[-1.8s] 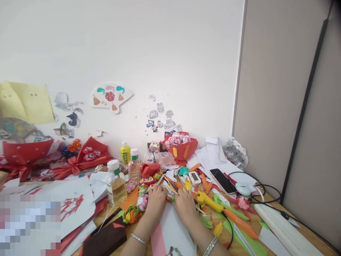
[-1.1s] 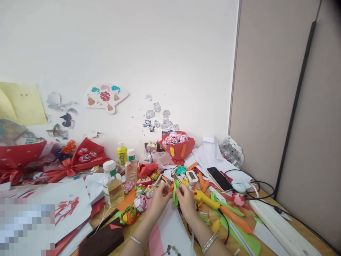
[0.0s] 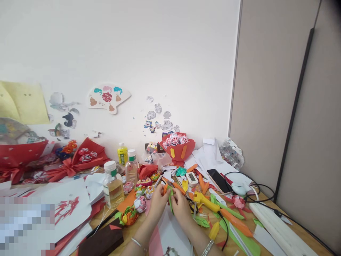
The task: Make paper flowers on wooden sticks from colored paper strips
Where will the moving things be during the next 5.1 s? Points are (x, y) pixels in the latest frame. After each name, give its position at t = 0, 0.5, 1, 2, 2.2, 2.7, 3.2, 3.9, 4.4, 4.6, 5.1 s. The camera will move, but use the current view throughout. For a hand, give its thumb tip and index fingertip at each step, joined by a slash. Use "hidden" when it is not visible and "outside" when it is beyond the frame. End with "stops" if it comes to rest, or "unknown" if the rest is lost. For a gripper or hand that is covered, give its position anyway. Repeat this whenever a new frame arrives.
orange paper strip: (165, 189) (165, 191) (163, 191) (159, 197) (159, 198) (164, 201) (163, 203) (164, 202) (162, 198) (160, 197) (159, 200)
green paper strip: (170, 199) (170, 197) (170, 198) (168, 195) (168, 193) (171, 191) (173, 196) (173, 198) (173, 195) (170, 189) (167, 189)
right hand: (173, 195)/(170, 189) (174, 195)/(169, 188) (174, 197)/(168, 188) (172, 198)/(170, 200) (174, 197)/(171, 195) (174, 196)/(170, 193) (174, 196)/(169, 189) (171, 200)/(167, 185) (170, 193)/(169, 194) (171, 193)/(172, 197) (171, 196)/(170, 193)

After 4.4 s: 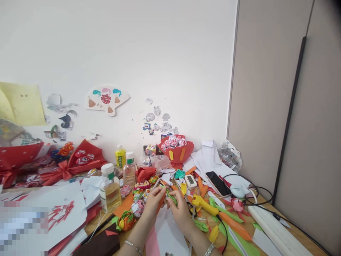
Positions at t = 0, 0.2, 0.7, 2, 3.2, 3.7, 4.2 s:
orange paper strip: (161, 202) (158, 201) (158, 204) (163, 201) (167, 195) (166, 197) (167, 194)
green paper strip: (172, 198) (169, 193) (166, 192) (166, 191) (160, 193) (161, 209) (164, 201)
left hand: (167, 187)/(166, 194) (165, 185)/(163, 192) (162, 185)/(159, 192) (160, 185)/(159, 190) (170, 191)/(168, 191) (169, 188)/(168, 188) (165, 186)/(165, 189)
right hand: (169, 197)/(168, 198) (169, 197)/(171, 201) (170, 200)/(169, 197) (163, 208)/(159, 205) (172, 201)/(167, 188) (171, 202)/(166, 190) (170, 199)/(168, 205)

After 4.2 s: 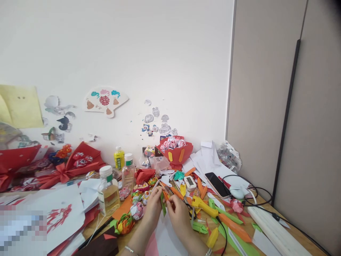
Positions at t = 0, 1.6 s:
right hand: (169, 201)/(167, 207) (170, 198)/(169, 199)

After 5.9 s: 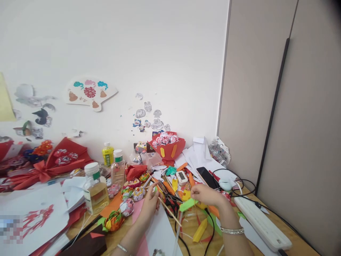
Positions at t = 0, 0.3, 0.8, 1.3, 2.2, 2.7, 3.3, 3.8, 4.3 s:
green paper strip: (156, 192) hidden hidden hidden (160, 196) (154, 196) (156, 195) (150, 203) (150, 203)
green paper strip: (188, 205) (174, 190) (167, 195) (165, 196) hidden hidden hidden hidden hidden
left hand: (161, 189)/(160, 183) (166, 189)/(166, 188) (161, 186)/(159, 191) (161, 187)/(156, 194) unknown
right hand: (195, 196)/(194, 201) (181, 186)/(181, 192) (174, 195)/(168, 198) (165, 199)/(162, 194) (161, 197)/(158, 190) (159, 201)/(154, 197) (161, 201)/(154, 198) (170, 190)/(167, 187) (196, 191)/(199, 193)

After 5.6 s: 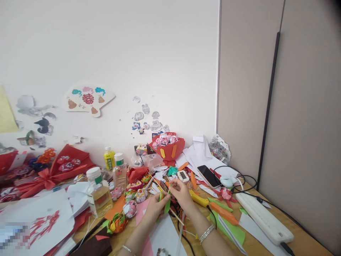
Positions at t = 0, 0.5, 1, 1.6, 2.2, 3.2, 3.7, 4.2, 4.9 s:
green paper leaf strip: (167, 203) (166, 201) (166, 201) (164, 198) (169, 201) (169, 201) (168, 199) (165, 199) (163, 196)
orange paper strip: hidden hidden hidden (175, 188) (176, 180) (174, 184) (173, 183) (174, 188) (168, 201)
left hand: (173, 194)/(170, 199) (169, 195)/(163, 201) (170, 194)/(164, 201) (168, 191)/(167, 194) (173, 194)/(171, 201) (172, 195)/(171, 201) (171, 193)/(167, 202) (169, 192)/(168, 195) (166, 190)/(165, 197)
right hand: (170, 188)/(170, 184) (196, 188)/(195, 191) (210, 187)/(210, 189) (176, 192)/(171, 191) (177, 190)/(173, 183) (181, 188)/(177, 181) (174, 192)/(171, 186) (176, 192)/(175, 198) (175, 195)/(177, 201)

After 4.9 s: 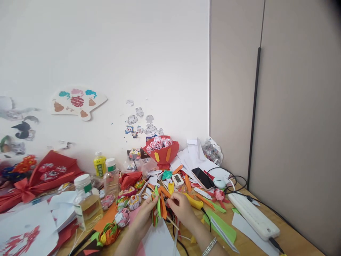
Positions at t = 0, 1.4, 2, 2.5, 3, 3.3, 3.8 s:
green paper leaf strip: (158, 201) (158, 203) (158, 202) (164, 208) (163, 205) (160, 202) (161, 202)
orange paper strip: (163, 206) (165, 206) (164, 206) (168, 215) (168, 211) (166, 204) (167, 204)
left hand: (160, 195)/(160, 202) (161, 196)/(164, 196) (160, 195)/(164, 194) (169, 202)/(167, 207) (169, 200)/(167, 204) (164, 197)/(165, 197) (165, 197)/(163, 201)
right hand: (170, 199)/(172, 206) (172, 199)/(166, 199) (177, 198)/(170, 189) (168, 196)/(166, 195) (170, 194)/(167, 191) (167, 200)/(164, 195) (169, 200)/(163, 195)

